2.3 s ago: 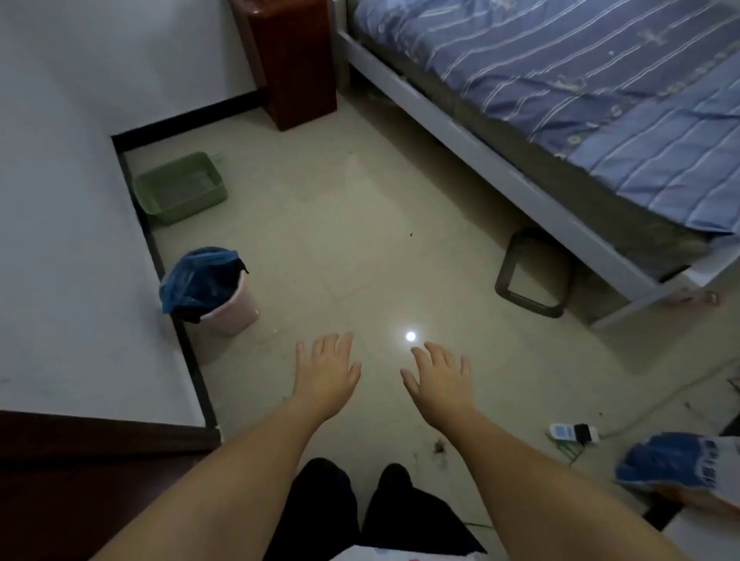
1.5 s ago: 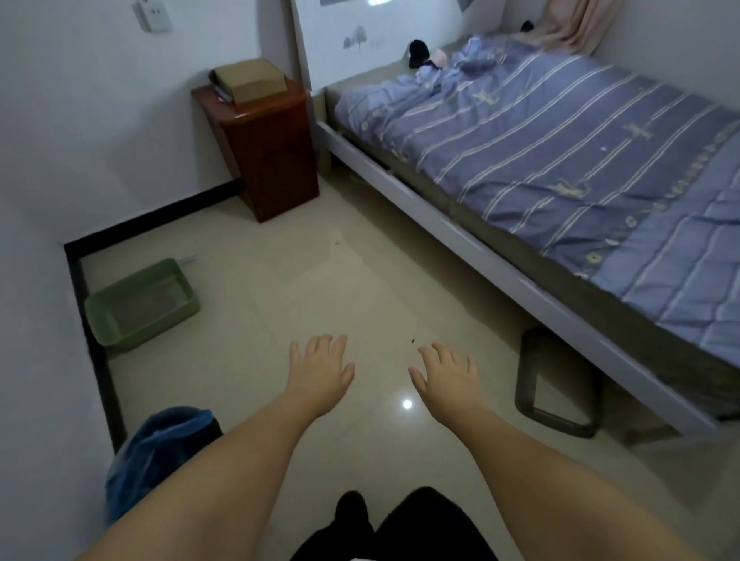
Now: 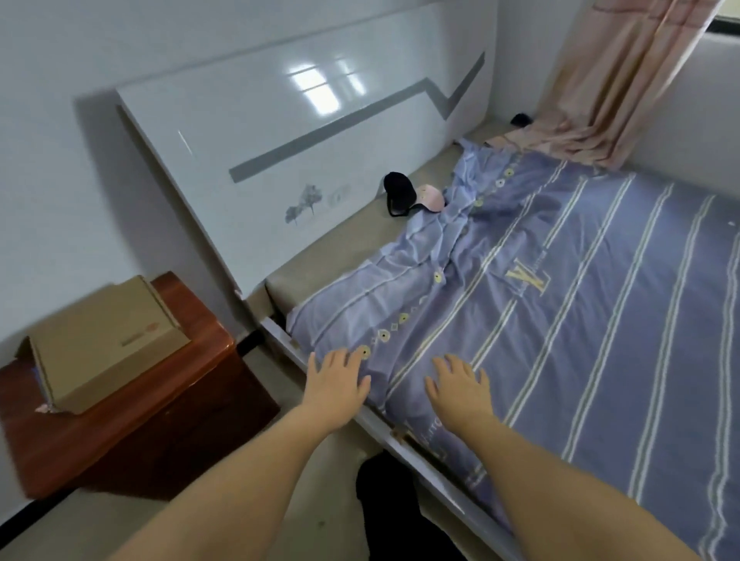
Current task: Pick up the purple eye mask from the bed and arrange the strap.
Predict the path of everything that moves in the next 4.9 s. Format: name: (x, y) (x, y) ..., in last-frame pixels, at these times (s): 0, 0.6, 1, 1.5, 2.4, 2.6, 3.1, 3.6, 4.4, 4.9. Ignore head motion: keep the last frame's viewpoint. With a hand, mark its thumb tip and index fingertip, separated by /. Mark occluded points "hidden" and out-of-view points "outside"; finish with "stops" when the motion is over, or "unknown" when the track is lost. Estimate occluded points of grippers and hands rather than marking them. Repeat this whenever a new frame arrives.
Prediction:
purple eye mask with black back: (399, 191) (399, 191) (399, 191) (398, 191) (372, 181) (372, 191) (306, 274) (289, 307) (309, 260) (320, 255)
left hand: (366, 373)/(361, 347) (378, 248)/(374, 238) (392, 232)/(395, 218) (394, 221)/(388, 228) (364, 167)/(357, 168) (361, 178)/(357, 199) (289, 243)/(305, 250) (272, 308)/(280, 291) (225, 300)/(227, 268) (287, 301)/(239, 231)
right hand: (429, 375)/(433, 357) (414, 247)/(417, 246) (402, 253)/(405, 249) (403, 259)/(406, 251) (381, 169)/(375, 177) (382, 176)/(378, 187) (307, 256)/(310, 251) (279, 281)/(277, 284) (306, 248)/(304, 245) (319, 251)/(320, 252)

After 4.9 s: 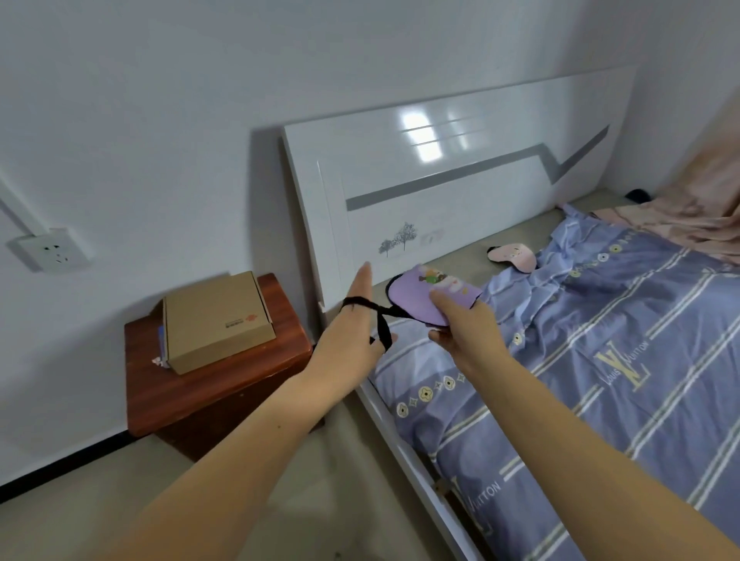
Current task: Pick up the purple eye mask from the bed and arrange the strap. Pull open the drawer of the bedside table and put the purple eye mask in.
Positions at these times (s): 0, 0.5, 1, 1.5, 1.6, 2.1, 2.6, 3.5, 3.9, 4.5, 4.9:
purple eye mask with black back: (430, 295) (450, 382) (394, 321) (374, 336) (360, 325) (254, 372) (275, 412) (280, 385) (285, 384) (295, 422) (260, 434)
wooden bedside table drawer: (225, 405) (225, 405) (225, 405) (225, 405) (225, 405) (225, 405) (225, 405) (241, 402) (248, 402) (259, 426) (274, 421)
left hand: (394, 329)/(371, 261) (435, 372)/(446, 347) (357, 314)/(380, 288) (321, 342)/(364, 342) (302, 350)/(337, 350) (239, 381)/(246, 373) (182, 441)/(177, 441) (168, 448)/(157, 431) (170, 442)/(166, 432) (179, 481)/(172, 474) (172, 481)/(165, 462)
right hand: (431, 292)/(432, 293) (397, 344)/(380, 334) (409, 292)/(415, 314) (366, 301)/(368, 325) (362, 293)/(363, 312) (273, 361)/(270, 376) (293, 405)/(295, 413) (297, 376)/(290, 370) (298, 373)/(302, 369) (316, 418)/(314, 418) (279, 430)/(278, 438)

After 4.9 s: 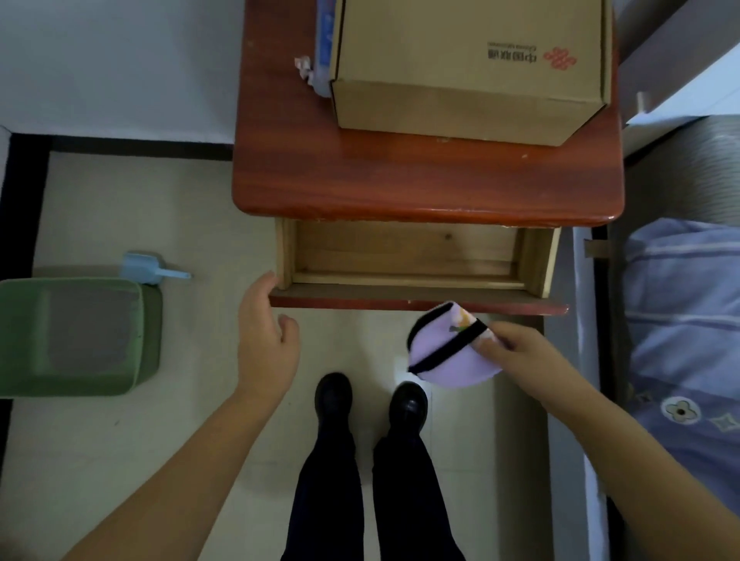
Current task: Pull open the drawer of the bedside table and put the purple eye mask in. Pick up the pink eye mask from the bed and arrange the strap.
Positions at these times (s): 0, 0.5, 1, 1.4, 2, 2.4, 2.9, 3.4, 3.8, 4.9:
purple eye mask with black back: (453, 346) (353, 248) stops
left hand: (284, 313)/(278, 277) (319, 245)/(318, 228) (329, 279)/(329, 260) (689, 237)/(662, 213) outside outside outside outside unknown
right hand: (472, 337)/(466, 351) (380, 246)/(381, 249) (411, 271)/(428, 261) outside outside outside outside outside unknown

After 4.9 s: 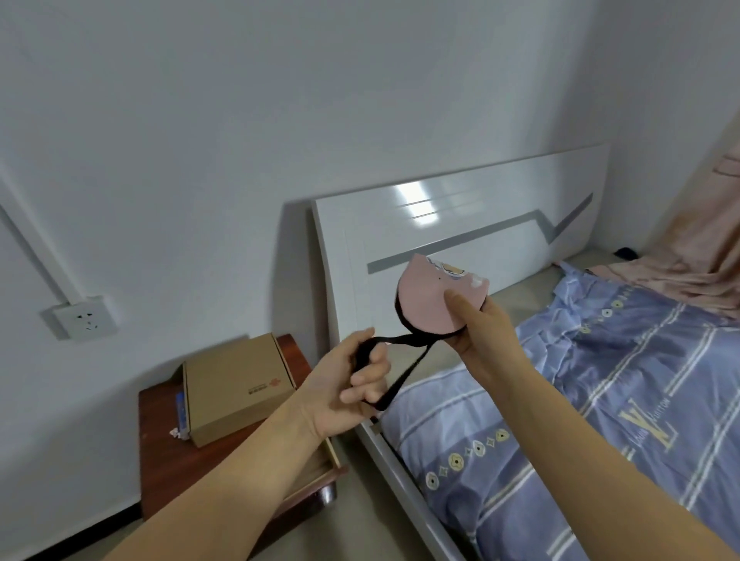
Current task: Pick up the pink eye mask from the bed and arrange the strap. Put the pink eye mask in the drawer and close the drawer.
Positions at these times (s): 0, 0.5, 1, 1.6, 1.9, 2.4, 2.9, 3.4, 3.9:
pink eye mask: (439, 297) (410, 341) (426, 415) (379, 371) (338, 409) (289, 484) (283, 482) (276, 475) hidden
wooden bedside table drawer: (310, 477) (310, 477) (310, 477) (310, 477) (310, 477) (310, 477) (310, 477) (310, 477) (264, 478)
left hand: (384, 330)/(384, 360) (380, 354)/(384, 285) (391, 393)/(417, 387) (327, 377)/(364, 373) (316, 417)/(314, 412) (272, 499)/(274, 493) (259, 489)/(266, 497) (247, 551)/(253, 545) (214, 503)/(215, 507)
right hand: (445, 293)/(444, 276) (414, 340)/(404, 329) (377, 345)/(364, 355) (389, 361)/(384, 367) (347, 398)/(343, 403) (302, 479)/(306, 484) (299, 469)/(300, 475) (305, 495)/(301, 506) (301, 462)/(297, 451)

